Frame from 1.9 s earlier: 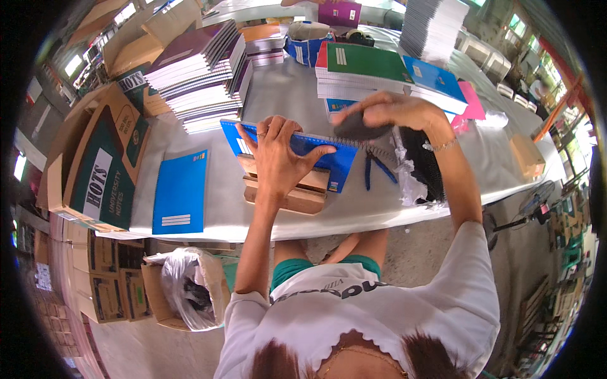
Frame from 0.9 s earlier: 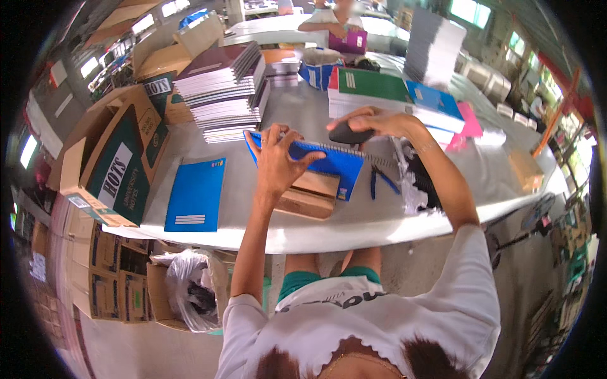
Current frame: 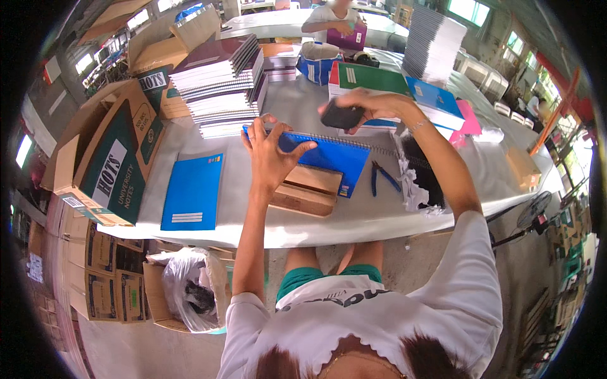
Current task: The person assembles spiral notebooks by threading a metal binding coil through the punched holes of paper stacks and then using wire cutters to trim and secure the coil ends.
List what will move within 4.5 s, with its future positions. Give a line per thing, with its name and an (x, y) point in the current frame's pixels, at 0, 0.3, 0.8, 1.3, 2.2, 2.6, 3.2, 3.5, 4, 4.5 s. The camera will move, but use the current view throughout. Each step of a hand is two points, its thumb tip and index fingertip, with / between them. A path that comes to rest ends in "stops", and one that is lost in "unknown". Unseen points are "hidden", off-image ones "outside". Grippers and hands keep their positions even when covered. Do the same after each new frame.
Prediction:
dark blue spiral notebook: (315, 156) (313, 155) (320, 154) (307, 156) (300, 160) (310, 154) (307, 158) (310, 157) (306, 160) (315, 155)
black rubber pad: (341, 116) (336, 114) (346, 133) (315, 127) (301, 133) (298, 123) (293, 108) (298, 99) (295, 126) (301, 128)
left hand: (313, 147)/(289, 133) (311, 145)/(287, 133) (304, 143)/(285, 125) (276, 142)/(254, 121) (266, 136)/(255, 123) (270, 131)/(262, 121) (264, 135)/(249, 115) (264, 135)/(249, 114) (261, 134)/(247, 114) (270, 132)/(261, 117)
right hand: (336, 103)/(323, 111) (336, 105)/(316, 118) (334, 145)/(330, 141) (302, 124)/(298, 137) (283, 125)/(281, 139) (294, 130)/(286, 136) (284, 93)/(268, 110) (290, 83)/(276, 105) (274, 136)/(271, 134) (288, 133)/(286, 129)

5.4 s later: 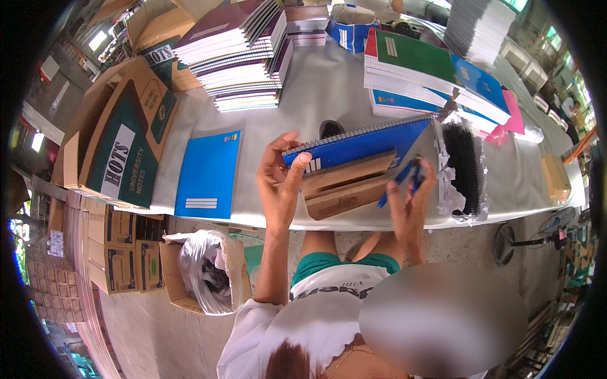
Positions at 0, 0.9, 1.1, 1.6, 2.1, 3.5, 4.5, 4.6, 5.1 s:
dark blue spiral notebook: (360, 149) (364, 148) (362, 146) (280, 140) (205, 175) stops
blue-handled wire cutters: (404, 178) (308, 197) (316, 208) (419, 156) stops
green notebook: (415, 56) (415, 56) (415, 56) (415, 56) (415, 56) (423, 103) (407, 121) (383, 132) (317, 153)
left hand: (305, 149)/(302, 139) (299, 160)/(305, 148) (303, 160)/(305, 147) (190, 144)/(185, 136) (229, 138)/(224, 119) (265, 159)/(262, 142) (263, 178)/(261, 157) (271, 181)/(262, 155) (279, 172)/(262, 149)
right hand: (391, 186)/(424, 161) (310, 202)/(307, 182) (329, 193)/(309, 190) (420, 165)/(430, 154) (435, 126)/(444, 112) (445, 137)/(453, 128) (433, 141)/(437, 123) (420, 144)/(424, 126) (456, 133)/(458, 126)

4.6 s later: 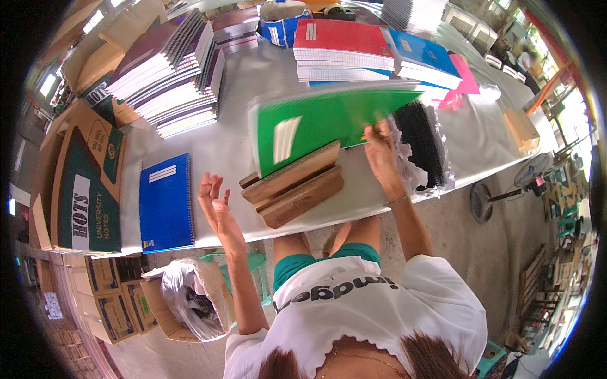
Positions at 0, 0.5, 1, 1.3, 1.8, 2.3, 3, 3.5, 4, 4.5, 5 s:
green notebook: (327, 123) (263, 160) (260, 155) (255, 155) (255, 155) (257, 157) (259, 185) (254, 159) (260, 155) (258, 157) (257, 179)
black metal binding coil: hidden hidden hidden hidden hidden (386, 145) (387, 164) (387, 144) (308, 214) (373, 168) (380, 165)
left hand: (219, 201)/(207, 175) (229, 188)/(209, 169) (172, 152)/(183, 133) (172, 159)/(162, 144) (339, 147)/(315, 115) (334, 143)/(312, 134) (332, 195)/(318, 195) (339, 155)/(328, 131) (171, 171)/(184, 149) (344, 152)/(314, 122) (329, 181)/(321, 182)
right hand: (367, 127)/(368, 109) (405, 108)/(407, 101) (395, 120)/(396, 109) (395, 115)/(396, 110) (397, 95)/(391, 92) (354, 138)/(346, 131) (352, 198)/(333, 189) (364, 143)/(362, 124) (322, 176)/(339, 137) (354, 167)/(361, 134) (371, 176)/(367, 158)

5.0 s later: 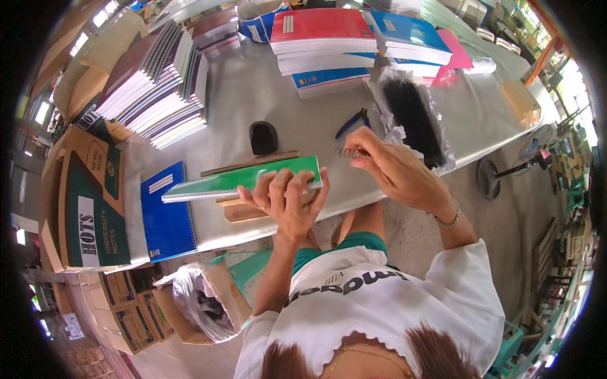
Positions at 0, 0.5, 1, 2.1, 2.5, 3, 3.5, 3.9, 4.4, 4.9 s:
black rubber pad: (263, 137) (263, 137) (263, 137) (263, 137) (263, 137) (261, 137) (281, 117) (301, 100) (307, 119) (322, 127)
green notebook: (245, 180) (249, 187) (241, 172) (234, 157) (231, 165) (233, 173) (228, 163) (232, 159) (234, 168) (233, 165)
black metal binding coil: (365, 153) (376, 157) (369, 138) (355, 119) (366, 146) (354, 160) (358, 153) (355, 139) (338, 130) (346, 129)
left hand: (318, 174)/(308, 176) (326, 198)/(307, 193) (319, 175)/(298, 157) (316, 132)/(302, 117) (312, 148)/(316, 132) (320, 179)/(320, 158) (322, 158)/(315, 144) (318, 146)/(312, 134) (309, 147)/(277, 139) (310, 148)/(280, 141)
right hand: (357, 165)/(351, 147) (338, 197)/(332, 189) (340, 175)/(329, 170) (328, 122)/(323, 113) (323, 135)/(329, 144) (279, 146)/(266, 130) (287, 133)/(273, 120) (321, 79)/(296, 86) (339, 109)/(305, 106) (323, 135)/(317, 126)

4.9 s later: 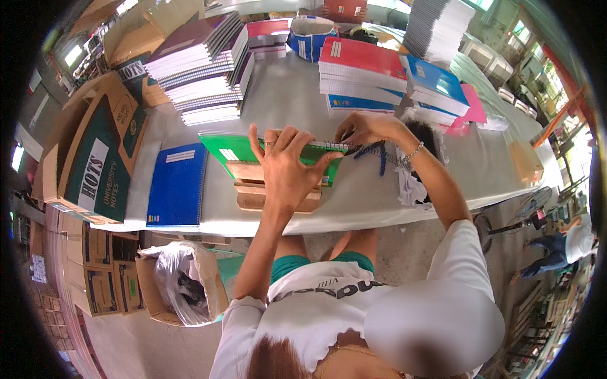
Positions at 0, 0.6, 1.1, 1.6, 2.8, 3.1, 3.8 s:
black rubber pad: (349, 140) (344, 131) (342, 129) (352, 115) (318, 118) (314, 107) (309, 124)
green notebook: (266, 153) (270, 158) (275, 155) (280, 153) (279, 153) (275, 154) (283, 154)
black metal binding coil: (365, 151) (345, 146) (338, 144) (337, 131) (319, 134) (315, 130) (316, 138)
left hand: (334, 156)/(311, 144) (314, 151)/(287, 135) (315, 150)/(288, 134) (312, 140)/(289, 125) (295, 142)/(263, 128) (287, 143)/(257, 128) (286, 142)/(263, 127)
right hand: (345, 151)/(340, 143) (331, 132)/(331, 129) (327, 129)/(323, 130) (337, 121)/(337, 117) (299, 109)/(302, 123) (300, 112)/(301, 122) (294, 119)/(289, 130)

